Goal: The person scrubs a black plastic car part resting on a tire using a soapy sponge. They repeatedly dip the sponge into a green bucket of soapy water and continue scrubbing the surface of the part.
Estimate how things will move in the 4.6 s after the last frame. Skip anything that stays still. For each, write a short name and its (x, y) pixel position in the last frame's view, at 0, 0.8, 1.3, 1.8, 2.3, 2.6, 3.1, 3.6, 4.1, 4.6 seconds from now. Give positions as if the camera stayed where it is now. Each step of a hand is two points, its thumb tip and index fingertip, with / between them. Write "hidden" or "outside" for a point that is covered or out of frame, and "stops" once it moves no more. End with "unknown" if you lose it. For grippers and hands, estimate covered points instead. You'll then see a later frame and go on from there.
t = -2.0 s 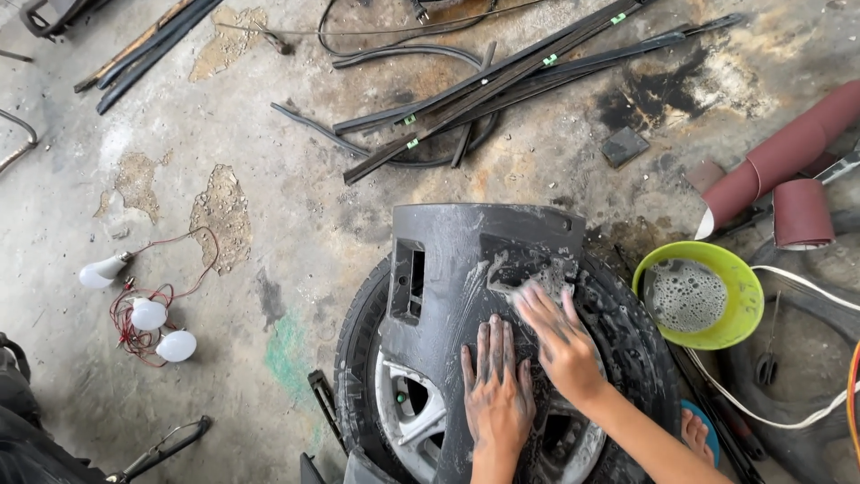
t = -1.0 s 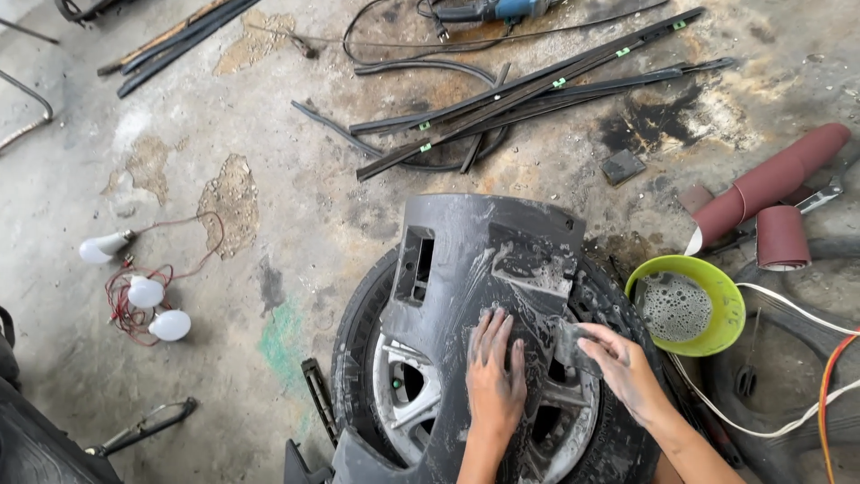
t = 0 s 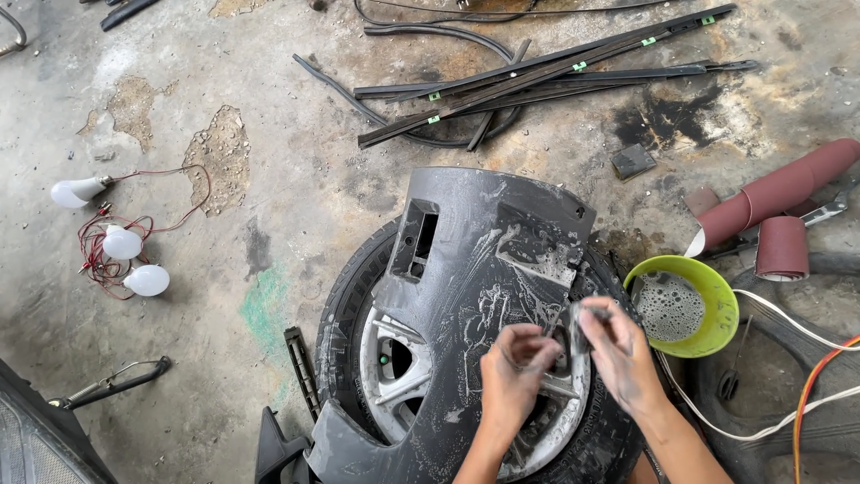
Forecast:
small gray sanding pad: (578, 324) (544, 264) (549, 266) (552, 287) (546, 293) (554, 299) (567, 293) (563, 283) (542, 252) (555, 352)
left hand: (554, 351)/(545, 336) (523, 305)/(503, 255) (523, 302)/(503, 255) (509, 295)/(502, 257) (505, 295)/(499, 258) (506, 294)/(501, 257) (505, 291)/(502, 256) (505, 294)/(503, 257) (503, 296)/(502, 260) (508, 293)/(500, 253)
right hand: (583, 322)/(572, 319) (546, 265)/(546, 272) (553, 281)/(548, 261) (552, 293)/(553, 296) (543, 300)/(539, 291) (560, 317)/(549, 294) (569, 306)/(568, 299) (562, 308)/(566, 281) (541, 254)/(547, 255) (551, 366)/(547, 347)

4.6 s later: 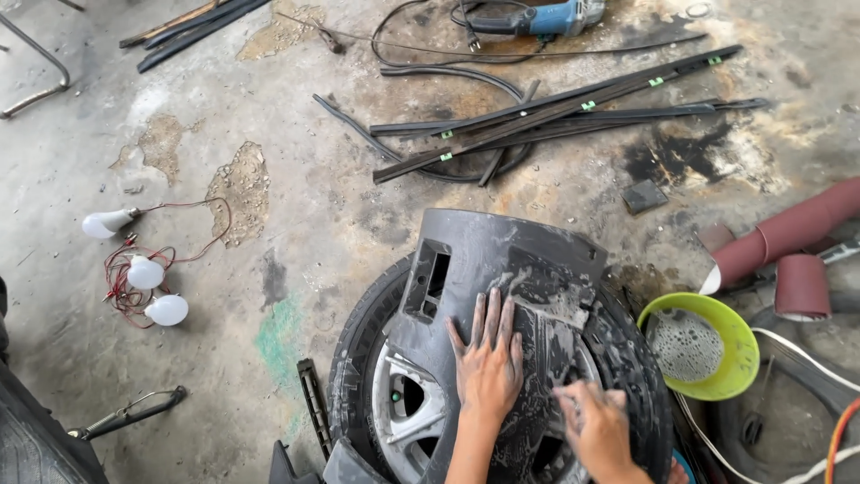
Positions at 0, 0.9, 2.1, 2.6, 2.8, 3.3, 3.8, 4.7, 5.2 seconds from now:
small gray sanding pad: (567, 397) (641, 406) (556, 346) (524, 391) (526, 390) (565, 342) (523, 434) (537, 399) (573, 331)
left hand: (517, 338)/(510, 298) (527, 354)/(502, 316) (502, 433)/(475, 395) (451, 411)/(448, 430) (451, 410)/(449, 428) (446, 409)/(449, 428) (448, 408)/(452, 425) (446, 410)/(448, 426) (457, 413)/(430, 404)
right hand: (563, 410)/(559, 392) (632, 392)/(638, 401) (560, 335)/(569, 332) (516, 384)/(532, 389) (512, 388)/(540, 394) (562, 336)/(574, 336) (509, 428)/(532, 419) (526, 394)/(546, 388) (569, 328)/(582, 319)

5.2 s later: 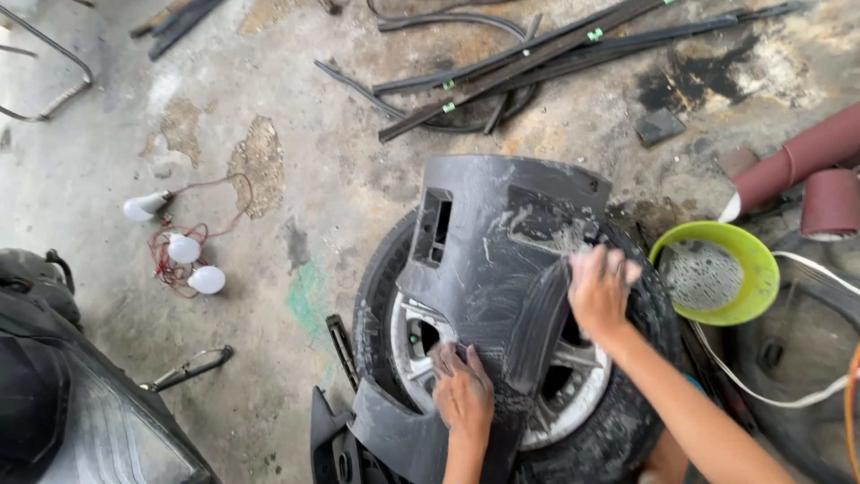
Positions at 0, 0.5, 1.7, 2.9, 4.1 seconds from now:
small gray sanding pad: (580, 263) (618, 262) (573, 301) (566, 313) (557, 344)
left hand: (472, 348)/(447, 342) (591, 311)/(591, 274) (475, 317)/(438, 305) (461, 321)/(465, 361) (462, 317)/(465, 360)
right hand: (576, 261)/(590, 251) (620, 252)/(631, 255) (579, 311)/(577, 315) (571, 312)/(562, 307) (559, 345)/(551, 340)

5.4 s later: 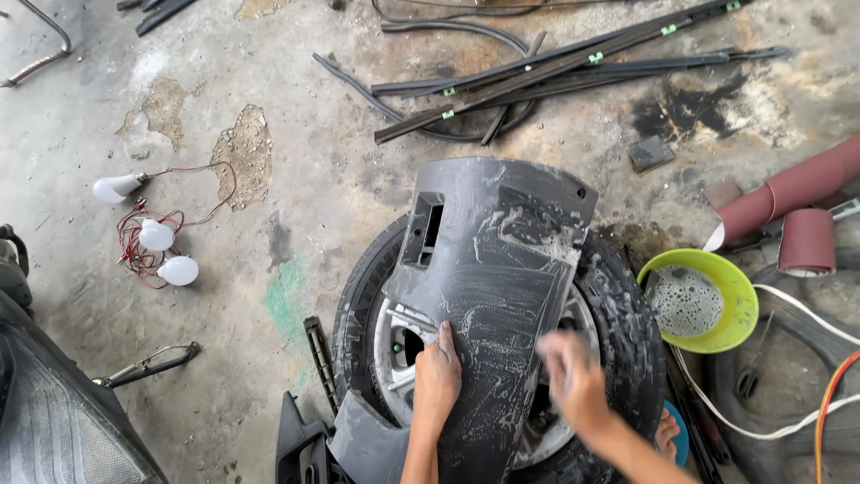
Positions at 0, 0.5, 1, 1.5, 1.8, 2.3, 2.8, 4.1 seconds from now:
small gray sanding pad: (547, 348) (536, 373) (545, 346) (552, 312) (545, 338) (560, 320) (528, 346) (480, 337)
left hand: (446, 329)/(451, 371) (445, 332)/(452, 371) (445, 335)/(450, 378) (446, 331)/(452, 368) (444, 330)/(447, 374) (449, 338)/(450, 382) (444, 330)/(451, 374) (427, 343)/(435, 338)
right hand: (551, 351)/(542, 346) (540, 383)/(531, 371) (548, 345)/(543, 340) (560, 314)/(549, 309) (551, 346)/(542, 335) (565, 322)/(560, 318) (532, 352)/(524, 347) (483, 338)/(476, 346)

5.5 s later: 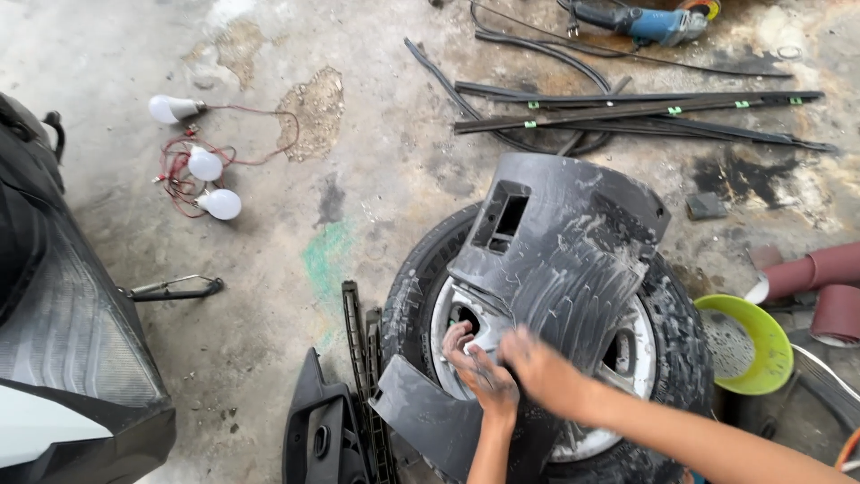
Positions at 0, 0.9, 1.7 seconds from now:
small gray sanding pad: (511, 347) (559, 320) (648, 308)
left hand: (469, 347)/(464, 327) (493, 327)/(488, 319) (521, 296)/(510, 313)
right hand: (527, 363)/(499, 348) (579, 311)/(548, 332) (648, 307)/(648, 303)

